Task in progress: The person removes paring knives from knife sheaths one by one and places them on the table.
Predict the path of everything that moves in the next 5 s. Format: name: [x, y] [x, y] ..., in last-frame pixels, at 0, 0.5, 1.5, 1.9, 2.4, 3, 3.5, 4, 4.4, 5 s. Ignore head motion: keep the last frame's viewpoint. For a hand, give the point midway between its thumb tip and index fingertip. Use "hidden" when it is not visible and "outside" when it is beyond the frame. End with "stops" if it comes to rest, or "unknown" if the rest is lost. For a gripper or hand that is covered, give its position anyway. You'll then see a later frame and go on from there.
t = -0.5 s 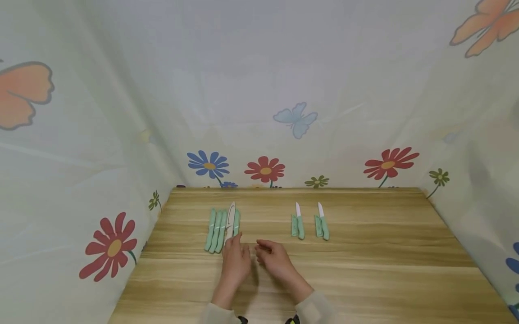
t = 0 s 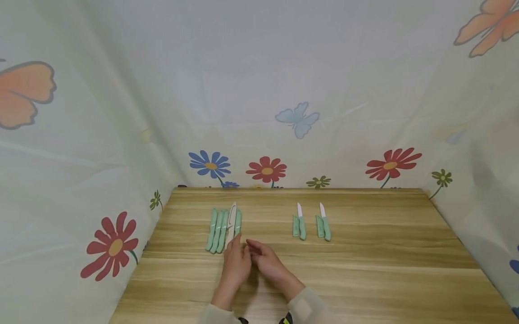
green-handled paring knife: [238, 231] [240, 231] [250, 239] [256, 240] [269, 242] [285, 245] [292, 250] [295, 252] [296, 255] [296, 257]
green knife sheath: [238, 219] [239, 220] [248, 226] [255, 225] [268, 226] [284, 228] [292, 232] [295, 234] [295, 237] [295, 239]
left hand: [248, 238] [250, 237] [251, 240] [257, 242] [273, 246] [288, 254] [294, 257] [297, 258] [293, 241] [297, 234]
right hand: [252, 244] [251, 244] [262, 248] [266, 248] [276, 247] [288, 250] [296, 253] [299, 256] [300, 259] [299, 261]

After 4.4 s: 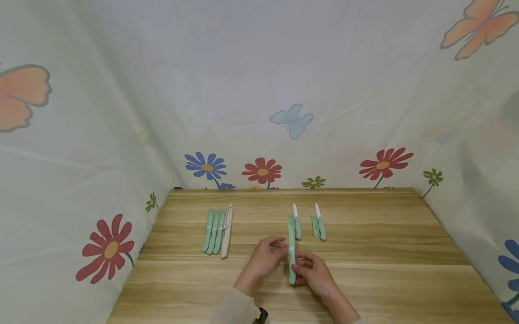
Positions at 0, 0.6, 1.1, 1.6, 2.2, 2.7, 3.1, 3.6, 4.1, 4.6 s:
green-handled paring knife: [292, 255] [292, 257] [290, 258] [289, 261] [288, 266] [288, 272] [290, 267] [291, 265] [292, 261] [293, 255]
green knife sheath: [291, 237] [291, 239] [290, 239] [288, 238] [286, 236] [278, 230] [280, 238] [283, 244] [283, 250] [285, 254]
left hand: [289, 241] [293, 234] [292, 234] [291, 235] [289, 232] [281, 226] [284, 232] [286, 240] [287, 245] [289, 249]
right hand: [296, 258] [296, 261] [294, 262] [292, 264] [292, 270] [293, 276] [294, 270] [295, 269] [297, 264] [298, 258]

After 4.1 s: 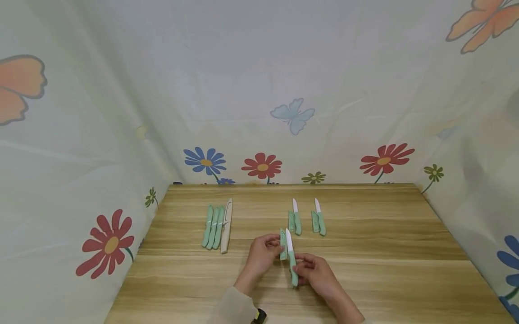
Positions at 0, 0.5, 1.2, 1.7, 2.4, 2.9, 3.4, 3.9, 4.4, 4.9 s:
green-handled paring knife: [292, 257] [293, 250] [292, 245] [288, 244] [284, 240] [281, 236] [277, 231] [276, 226] [276, 221] [276, 219]
green knife sheath: [283, 245] [285, 249] [286, 253] [283, 254] [274, 249] [271, 242] [271, 235] [271, 231] [271, 226] [272, 223]
left hand: [287, 240] [288, 244] [290, 248] [286, 247] [278, 242] [275, 241] [275, 238] [274, 237] [274, 228] [275, 226]
right hand: [297, 259] [298, 253] [297, 248] [293, 246] [288, 243] [284, 240] [281, 235] [281, 233] [282, 227] [282, 224]

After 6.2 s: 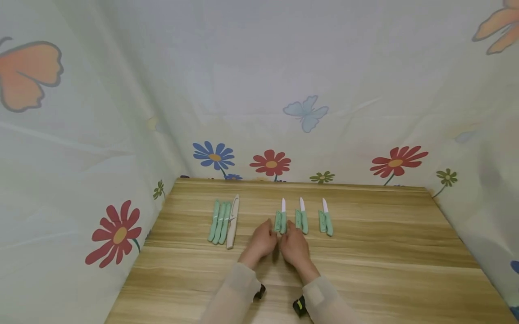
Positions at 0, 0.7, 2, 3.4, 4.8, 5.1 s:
beige-handled steel knife: [233, 223] [233, 223] [240, 230] [271, 235] [287, 250] [289, 251]
beige knife sheath: [234, 208] [234, 208] [240, 214] [270, 215] [287, 227] [289, 229]
left hand: [276, 223] [253, 227] [242, 230] [276, 243] [288, 230] [292, 230]
right hand: [290, 225] [267, 233] [254, 245] [275, 240] [290, 255] [290, 257]

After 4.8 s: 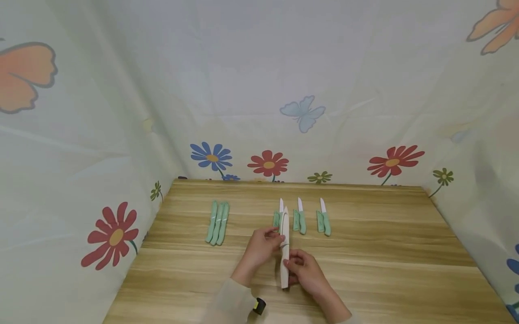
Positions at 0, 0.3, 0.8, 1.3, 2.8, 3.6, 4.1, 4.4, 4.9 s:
beige-handled steel knife: [285, 250] [287, 252] [288, 254] [288, 255] [285, 268] [291, 263] [291, 262] [291, 261] [291, 257]
beige knife sheath: [285, 228] [287, 229] [288, 232] [288, 232] [268, 216] [279, 230] [280, 234] [280, 237] [279, 243]
left hand: [286, 230] [290, 230] [292, 233] [291, 233] [273, 217] [283, 231] [284, 234] [284, 237] [285, 243]
right hand: [288, 255] [288, 257] [290, 259] [289, 261] [288, 277] [293, 270] [293, 269] [293, 267] [293, 263]

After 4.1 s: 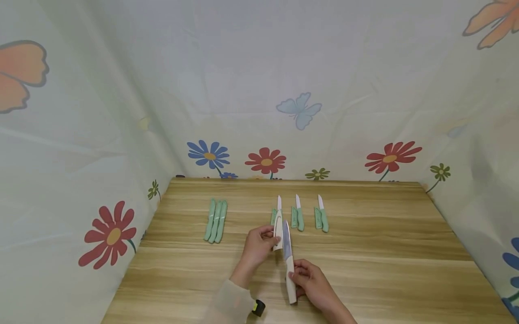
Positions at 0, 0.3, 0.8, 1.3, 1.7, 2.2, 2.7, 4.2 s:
beige-handled steel knife: [289, 259] [289, 258] [289, 254] [288, 249] [286, 245] [280, 241] [273, 239] [259, 224]
beige knife sheath: [278, 231] [278, 234] [278, 240] [277, 244] [276, 245] [271, 243] [264, 240] [252, 225]
left hand: [282, 231] [282, 234] [283, 240] [282, 243] [282, 244] [276, 242] [268, 238] [257, 228]
right hand: [291, 266] [291, 264] [291, 260] [291, 254] [289, 250] [284, 246] [277, 242] [263, 230]

